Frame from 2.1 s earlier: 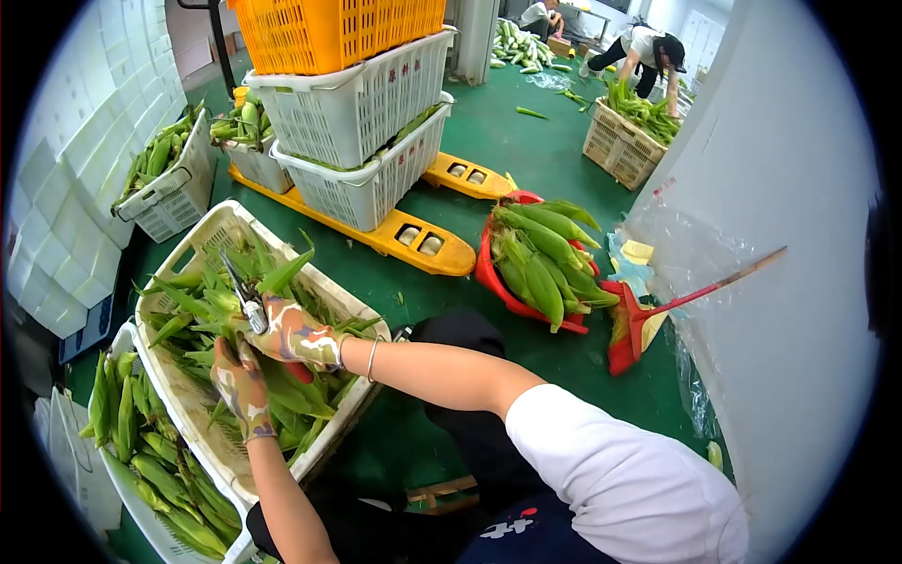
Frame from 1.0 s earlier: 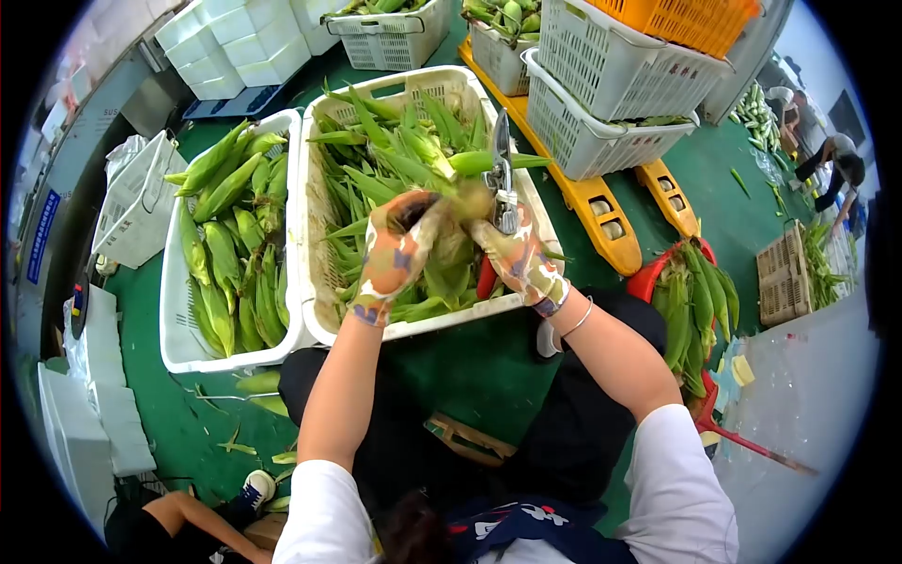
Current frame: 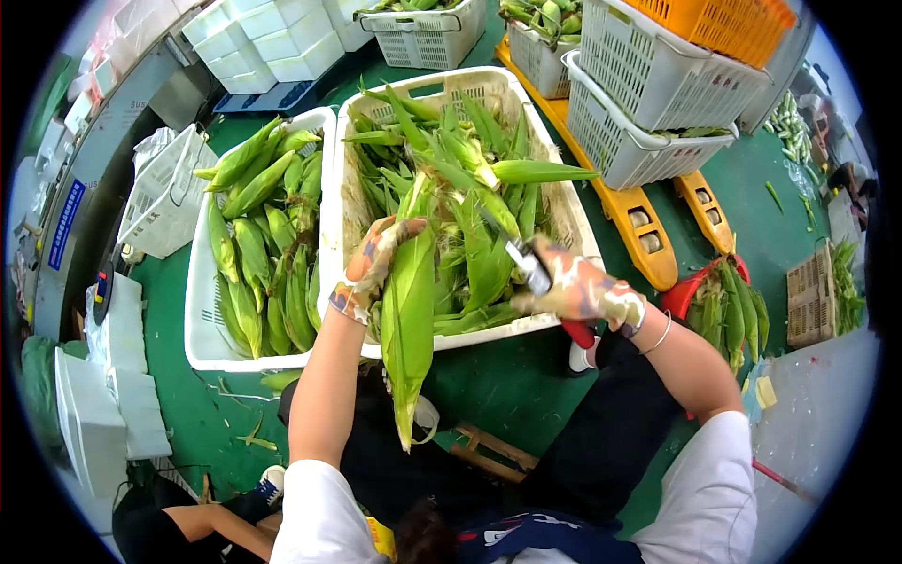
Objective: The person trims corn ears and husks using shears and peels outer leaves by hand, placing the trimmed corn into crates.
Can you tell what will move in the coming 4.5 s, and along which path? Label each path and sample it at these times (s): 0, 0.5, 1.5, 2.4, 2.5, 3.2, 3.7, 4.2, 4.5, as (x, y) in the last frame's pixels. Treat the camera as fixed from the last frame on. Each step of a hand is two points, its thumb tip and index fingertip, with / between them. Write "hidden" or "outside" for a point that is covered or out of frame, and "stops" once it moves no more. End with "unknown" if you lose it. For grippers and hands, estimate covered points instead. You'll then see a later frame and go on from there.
red-handled pruning shears: (533, 271) (501, 250) (466, 299) (511, 281) (499, 271) (506, 283) (560, 286) (455, 213) (466, 220)
green ear of corn: (410, 310) (417, 332) (363, 230) (423, 244) (427, 237) (400, 261) (428, 295) (401, 327) (361, 336)
left hand: (411, 222)/(412, 222) (429, 248)/(443, 258) (264, 233)/(277, 227) (335, 177)/(353, 181) (348, 175)/(371, 175) (316, 200)/(333, 198) (349, 200)/(367, 210) (415, 272)/(409, 254) (344, 279)/(336, 255)
right hand: (519, 301)/(538, 257) (493, 283)/(505, 274) (469, 325)/(443, 317) (503, 313)/(525, 270) (492, 296)/(514, 257) (481, 306)/(495, 271) (544, 296)/(576, 260) (449, 244)/(445, 200) (459, 247)/(461, 214)

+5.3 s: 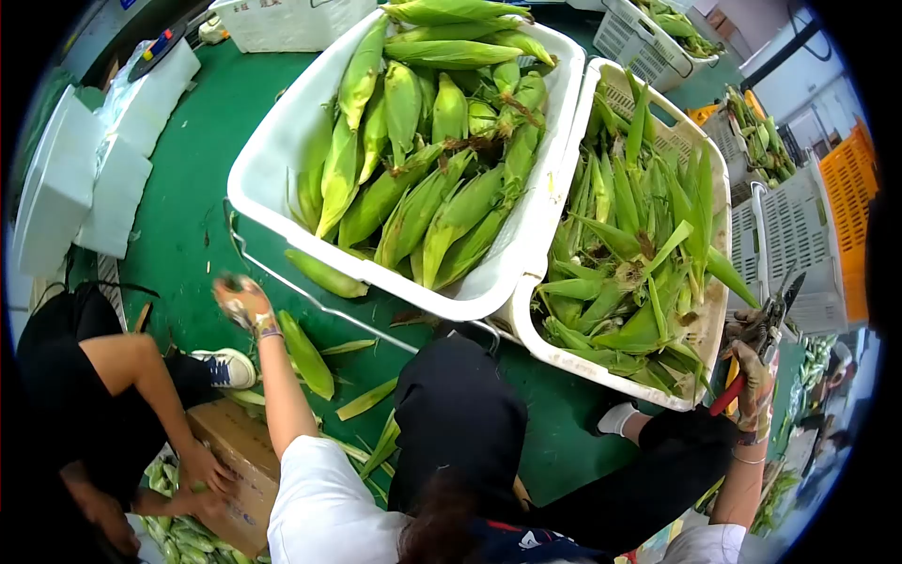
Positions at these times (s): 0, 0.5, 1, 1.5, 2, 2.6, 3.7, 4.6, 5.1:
red-handled pruning shears: (761, 336) (707, 349) (739, 355) (826, 364) (795, 343) (800, 376) (727, 334) (709, 355) (725, 363)
green ear of corn: (462, 219) (453, 230) (505, 100) (775, 358) (729, 384) (728, 396) (618, 365) (631, 192) (656, 224)
left hand: (245, 281)/(236, 278) (489, 208)/(477, 172) (534, 132)/(502, 49) (768, 375)/(769, 292) (756, 333)/(782, 305) (751, 379)/(752, 304) (675, 286)/(662, 258) (584, 123)/(566, 124) (625, 155)/(612, 139)
right hand: (735, 351)/(740, 323) (679, 369)/(698, 335) (716, 366)/(730, 336) (820, 366)/(831, 333) (783, 344)/(787, 325) (786, 376)/(784, 359) (713, 354)/(710, 342) (701, 362)/(699, 342) (714, 380)/(707, 362)

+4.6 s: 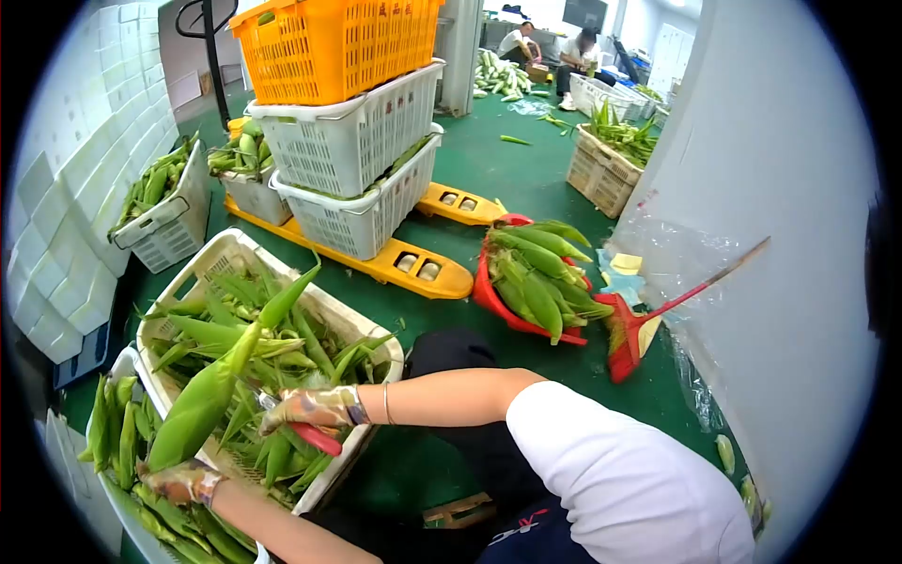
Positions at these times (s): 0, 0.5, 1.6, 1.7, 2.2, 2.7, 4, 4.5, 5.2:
red-handled pruning shears: (282, 412) (283, 403) (274, 417) (275, 407) (278, 417) (263, 412) (230, 387) (248, 355) (290, 407)
green ear of corn: (197, 406) (205, 413) (200, 411) (203, 412) (203, 414) (203, 416) (199, 432) outside outside
left hand: (144, 456)/(151, 453) (147, 464)/(147, 452) (152, 471)/(154, 451) (148, 468)/(147, 441) (160, 474)/(161, 453) (157, 471)/(161, 456) (158, 479)/(161, 461) unknown
right hand: (282, 425)/(262, 430) (290, 424)/(274, 429) (278, 429)/(281, 415) (290, 426)/(290, 408) (278, 444)/(280, 425) (265, 435)/(256, 431) (224, 425)/(216, 395) (257, 380)/(250, 347) (296, 434)/(287, 407)

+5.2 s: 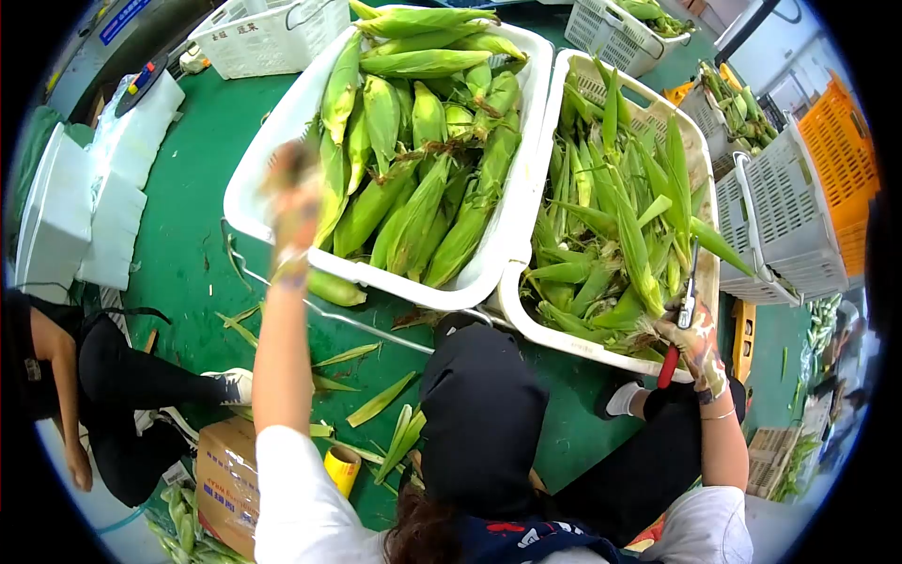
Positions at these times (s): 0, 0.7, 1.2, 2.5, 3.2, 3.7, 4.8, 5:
red-handled pruning shears: (685, 313) (749, 279) (790, 317) (777, 308) (775, 310) (828, 318) (729, 320) (708, 358)
green ear of corn: (335, 339) (337, 384) (337, 384) hidden hidden hidden hidden hidden
green ear of corn: (416, 219) (632, 134) (726, 361) (747, 299) (735, 280) (757, 361) (652, 356) (621, 329)
left hand: (308, 183)/(302, 167) (601, 155)/(597, 69) (723, 322)/(725, 276) (745, 312)/(755, 288) (714, 256)/(712, 222) (775, 383)/(776, 283) (680, 340)/(666, 296) (659, 315)/(640, 264)
right hand: (658, 325)/(674, 304) (727, 293)/(736, 256) (776, 335)/(794, 298) (760, 306)/(769, 289) (768, 298)/(757, 295) (817, 315)/(813, 317) (712, 339)/(721, 312) (698, 382)/(713, 345)

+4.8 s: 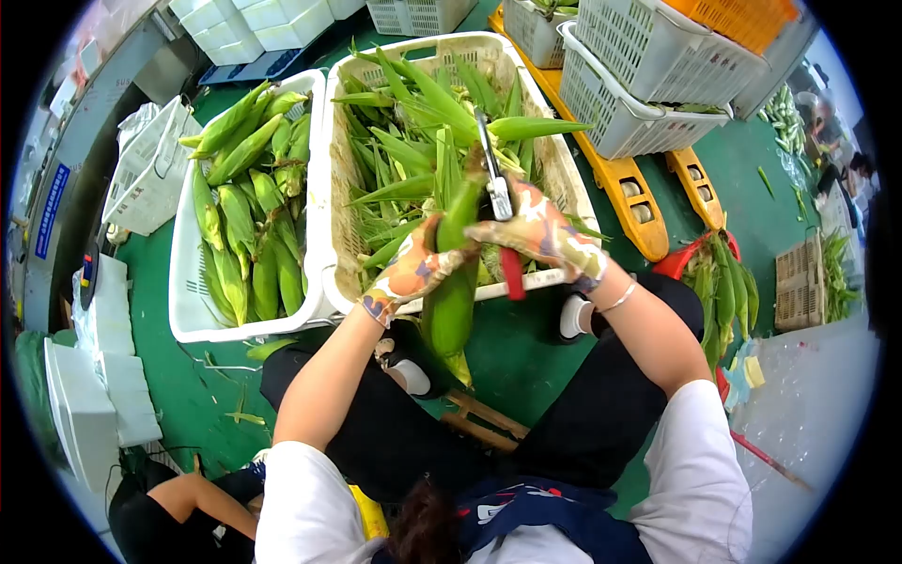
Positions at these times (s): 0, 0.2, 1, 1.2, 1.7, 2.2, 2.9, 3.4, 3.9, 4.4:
red-handled pruning shears: (500, 200) (524, 249) (501, 254) (455, 296) (437, 251) (444, 235) (314, 198) (469, 174) (506, 200) (476, 234)
green ear of corn: (452, 282) (416, 272) (343, 230) (312, 196) (314, 205) (302, 241) (197, 302) (286, 437) (275, 411) (275, 411)
green ear of corn: hidden hidden hidden hidden hidden hidden hidden hidden (252, 276) (227, 272)
left hand: (458, 253)/(448, 218) (434, 242)/(407, 208) (298, 179)/(304, 177) (242, 177)/(261, 165) (245, 203)/(261, 178) (205, 205)/(242, 192) (167, 323)/(177, 303) (251, 418)/(258, 423) (236, 249)/(223, 240) (206, 247)/(205, 238)
right hand: (477, 235)/(490, 199) (520, 281)/(530, 231) (484, 287)/(481, 278) (439, 324)/(450, 288) (439, 287)/(436, 278) (419, 268)/(443, 226) (284, 224)/(300, 177) (453, 199)/(473, 148) (487, 220)/(503, 187) (457, 258)/(464, 204)

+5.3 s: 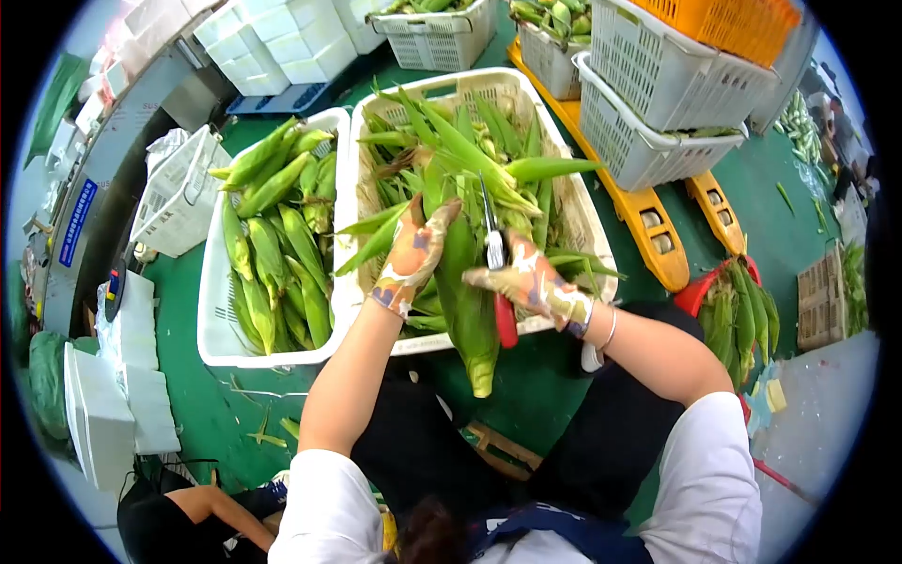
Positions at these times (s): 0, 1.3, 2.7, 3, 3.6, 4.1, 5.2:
red-handled pruning shears: (496, 254) (504, 308) (458, 263) (465, 246) (474, 281) (511, 300) (492, 289)
green ear of corn: (462, 282) (398, 253) (391, 201) (356, 190) (381, 205) (355, 207) (387, 233)
left hand: (440, 207)/(427, 192) (307, 203)/(305, 204) (285, 218)/(291, 209) (226, 226)/(250, 195) (331, 200)/(347, 184) (322, 202)/(335, 170) (313, 222)/(337, 209)
right hand: (473, 275)/(488, 240) (483, 345)/(508, 311) (434, 279)/(438, 258) (435, 268)/(451, 247) (463, 310)/(449, 296) (499, 265)/(493, 291) (482, 317)/(489, 313)

